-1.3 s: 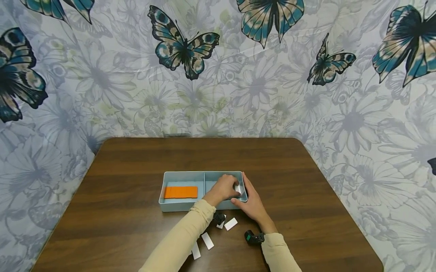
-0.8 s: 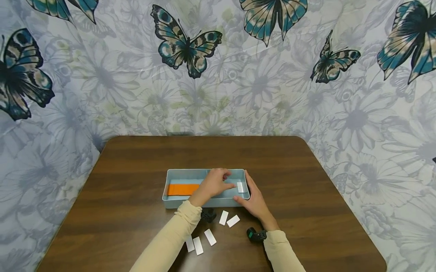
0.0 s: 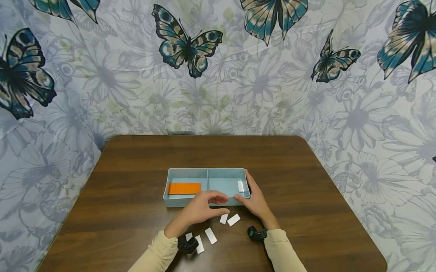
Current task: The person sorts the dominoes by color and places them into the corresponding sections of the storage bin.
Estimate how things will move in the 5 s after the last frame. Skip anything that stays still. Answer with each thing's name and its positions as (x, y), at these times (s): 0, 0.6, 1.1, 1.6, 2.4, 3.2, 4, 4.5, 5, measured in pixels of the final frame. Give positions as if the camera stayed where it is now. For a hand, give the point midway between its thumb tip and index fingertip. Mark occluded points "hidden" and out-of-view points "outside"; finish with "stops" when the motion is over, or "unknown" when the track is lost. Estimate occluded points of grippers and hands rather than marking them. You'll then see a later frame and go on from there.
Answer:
white domino: (223, 218) (223, 218) (223, 217) (223, 217) (224, 201) (224, 185) (232, 186) stops
left hand: (229, 207) (230, 220) (225, 219) (223, 219) (223, 206) (224, 187) (232, 189) stops

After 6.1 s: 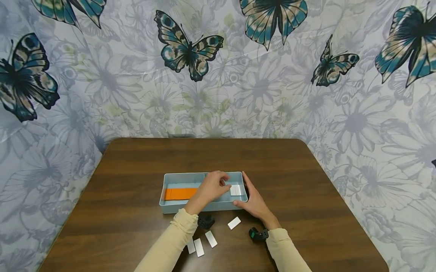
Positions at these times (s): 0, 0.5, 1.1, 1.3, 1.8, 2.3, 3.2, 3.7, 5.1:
white domino: (234, 223) (234, 223) (234, 223) (234, 223) (235, 224) (233, 225) (231, 225) (228, 205) (229, 186)
left hand: (230, 184) (228, 199) (232, 226) (233, 224) (236, 226) (234, 228) (231, 229) (230, 208) (229, 189)

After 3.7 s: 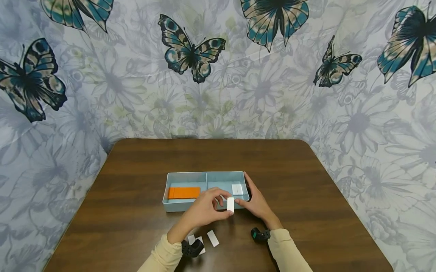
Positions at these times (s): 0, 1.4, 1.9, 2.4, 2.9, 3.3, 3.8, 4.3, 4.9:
white domino: (230, 205) (231, 186) (231, 190) stops
left hand: (232, 208) (232, 189) (230, 194) (230, 195) (233, 192) (232, 187) (225, 189) (216, 206) (212, 225)

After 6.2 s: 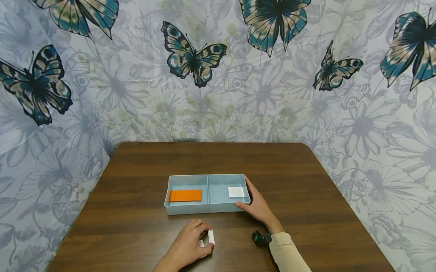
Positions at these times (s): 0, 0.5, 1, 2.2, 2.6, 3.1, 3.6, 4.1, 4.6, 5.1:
white domino: (211, 237) (211, 237) (212, 236) (218, 196) (220, 192) (225, 190) stops
left hand: (211, 240) (210, 241) (212, 239) (218, 200) (220, 195) (225, 192) (228, 194) (228, 193) (224, 197) (224, 198)

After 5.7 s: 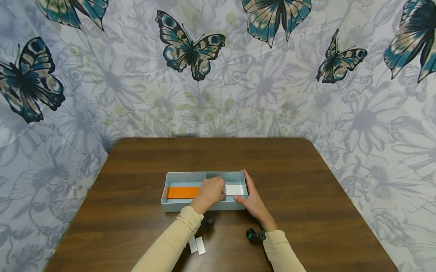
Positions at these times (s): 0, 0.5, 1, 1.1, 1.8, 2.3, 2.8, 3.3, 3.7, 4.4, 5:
white domino: (200, 246) (200, 246) (200, 246) (200, 246) (200, 246) (200, 246) (200, 246) (200, 246) (200, 246) (200, 243) (203, 237)
left hand: (223, 195) (222, 197) (225, 193) (226, 191) (226, 187) (220, 198) (212, 212) (206, 225) (201, 238) (200, 249) (201, 241)

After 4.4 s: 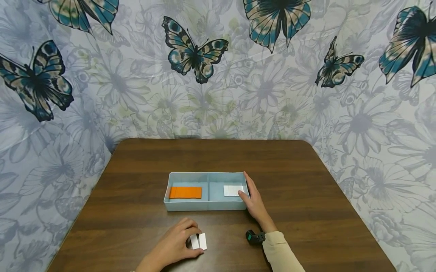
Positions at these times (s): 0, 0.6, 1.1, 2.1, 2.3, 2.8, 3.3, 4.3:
white domino: (202, 241) (205, 235) (206, 218) (214, 194) (215, 193) (220, 190) (226, 188) (227, 189)
left hand: (202, 246) (204, 238) (205, 223) (212, 198) (214, 196) (219, 192) (224, 191) (226, 193)

